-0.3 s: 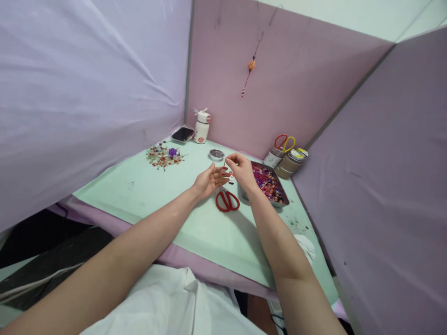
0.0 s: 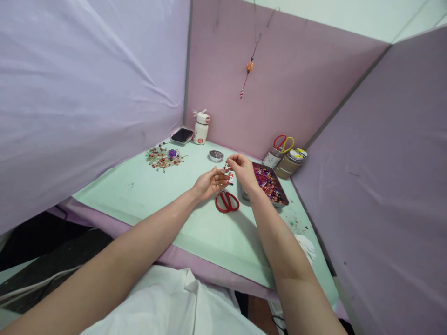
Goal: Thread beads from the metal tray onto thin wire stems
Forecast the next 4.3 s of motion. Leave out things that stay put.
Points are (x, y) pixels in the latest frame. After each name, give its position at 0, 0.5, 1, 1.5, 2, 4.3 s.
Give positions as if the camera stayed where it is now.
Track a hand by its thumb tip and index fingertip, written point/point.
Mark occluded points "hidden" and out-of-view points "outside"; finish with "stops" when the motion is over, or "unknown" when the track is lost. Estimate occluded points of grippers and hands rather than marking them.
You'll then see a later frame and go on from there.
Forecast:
beaded wire stem: (225, 171) (225, 168) (226, 169) (226, 169) (227, 168) (174, 166)
left hand: (217, 165)/(227, 171) (224, 171)/(224, 173) (225, 171)/(225, 173) (217, 165)/(224, 170) (221, 168)/(226, 174) (238, 208)/(236, 208)
right hand: (228, 160)/(228, 160) (229, 157)/(229, 159) (231, 157)/(233, 160) (233, 155)/(235, 159) (235, 154)/(237, 157) (234, 168)/(234, 168)

